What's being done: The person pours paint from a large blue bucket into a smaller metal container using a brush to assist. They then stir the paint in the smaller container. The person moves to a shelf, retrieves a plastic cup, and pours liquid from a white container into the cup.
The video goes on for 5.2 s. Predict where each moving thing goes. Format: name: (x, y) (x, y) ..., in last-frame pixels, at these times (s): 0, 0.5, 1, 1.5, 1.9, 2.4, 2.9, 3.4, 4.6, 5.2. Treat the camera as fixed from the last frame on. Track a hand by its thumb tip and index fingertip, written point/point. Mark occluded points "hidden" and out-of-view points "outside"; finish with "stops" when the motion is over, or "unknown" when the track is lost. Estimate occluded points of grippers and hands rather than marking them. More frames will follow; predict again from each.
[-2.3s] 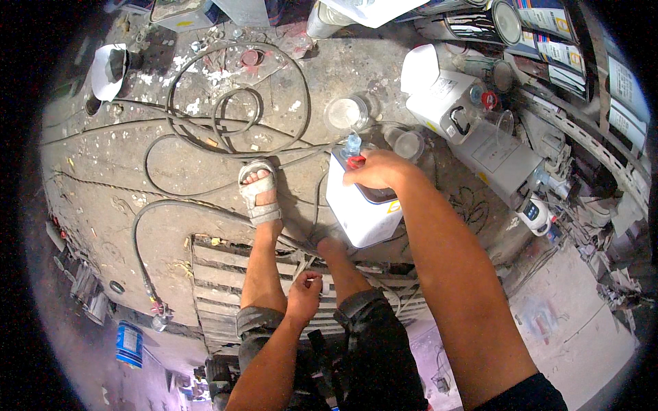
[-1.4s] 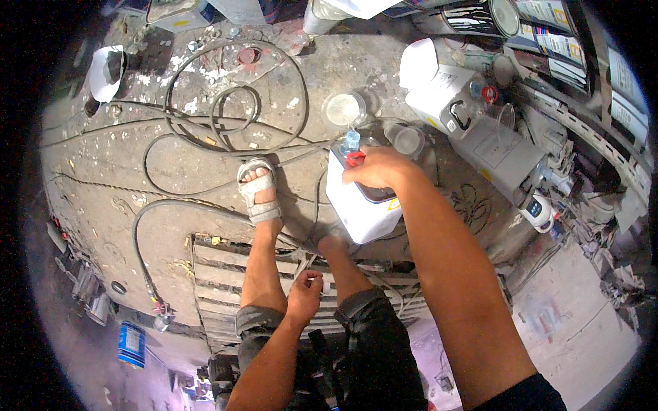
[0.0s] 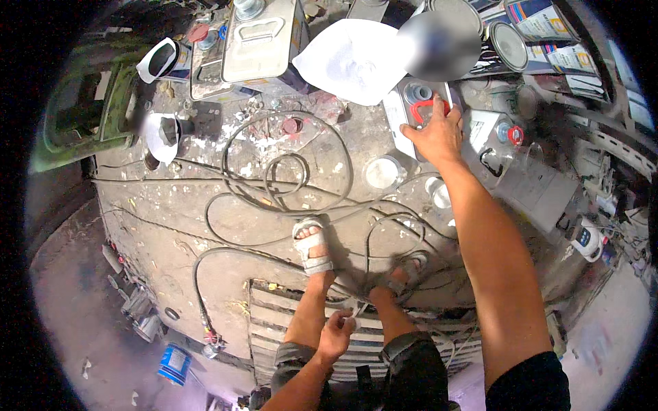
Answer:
blue and white metal can with yellow label: (263, 43) (263, 43) (263, 43) (263, 43) (263, 43) (266, 33) (246, 62) (282, 296) (465, 277) (457, 273)
small metal cap: (342, 320) (370, 226) (405, 81) (409, 85) (413, 89) (417, 93) stops
left hand: (351, 321)/(350, 316) (359, 239)/(348, 228) (401, 84)/(388, 72) (385, 84)/(389, 70) (419, 133)/(428, 111) (263, 34)/(233, 21) (229, 68)/(176, 46) (255, 324)/(230, 315) (329, 333)/(288, 309) (322, 328)/(287, 311)
right hand: (405, 129)/(436, 95) (411, 244)/(441, 217) (362, 323)/(377, 302) (360, 322)/(370, 305) (355, 321)/(362, 305) (348, 319)/(354, 304) (345, 319)/(351, 305) (303, 378)/(309, 364) (458, 299)/(490, 276) (459, 274)/(484, 249)

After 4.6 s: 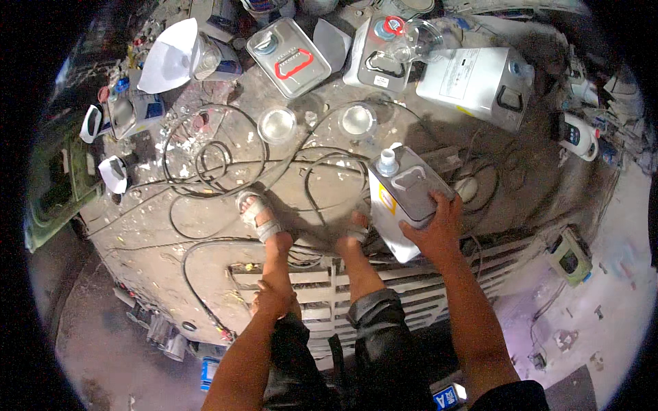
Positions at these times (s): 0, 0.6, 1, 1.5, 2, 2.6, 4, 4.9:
blue and white metal can with yellow label: (407, 199) (396, 196) (398, 196) (397, 195) (398, 195) (394, 198) (318, 198) (316, 194)
right hand: (405, 225)/(434, 189) (395, 196)/(417, 160) (393, 190)/(414, 155) (390, 185)/(410, 149) (391, 184)/(412, 147) (388, 216)/(417, 178) (297, 193)/(317, 147) (304, 209)/(324, 162)

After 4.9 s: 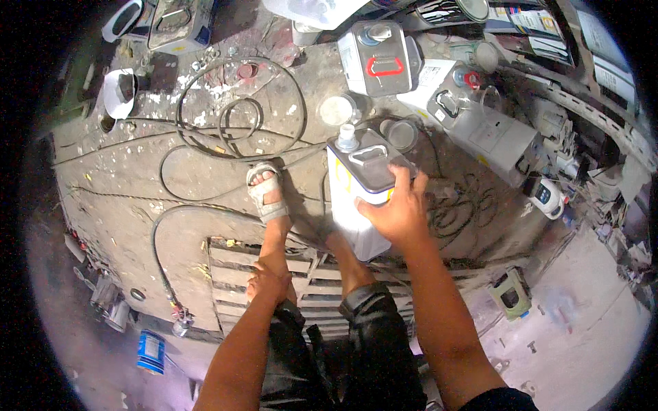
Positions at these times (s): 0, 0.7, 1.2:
blue and white metal can with yellow label: (366, 191) (285, 249) (188, 49)
left hand: (288, 278)/(253, 265) (233, 302)/(280, 255) (181, 74)/outside
right hand: (364, 203)/(396, 167) (286, 312)/(271, 279) (315, 305)/(318, 273)

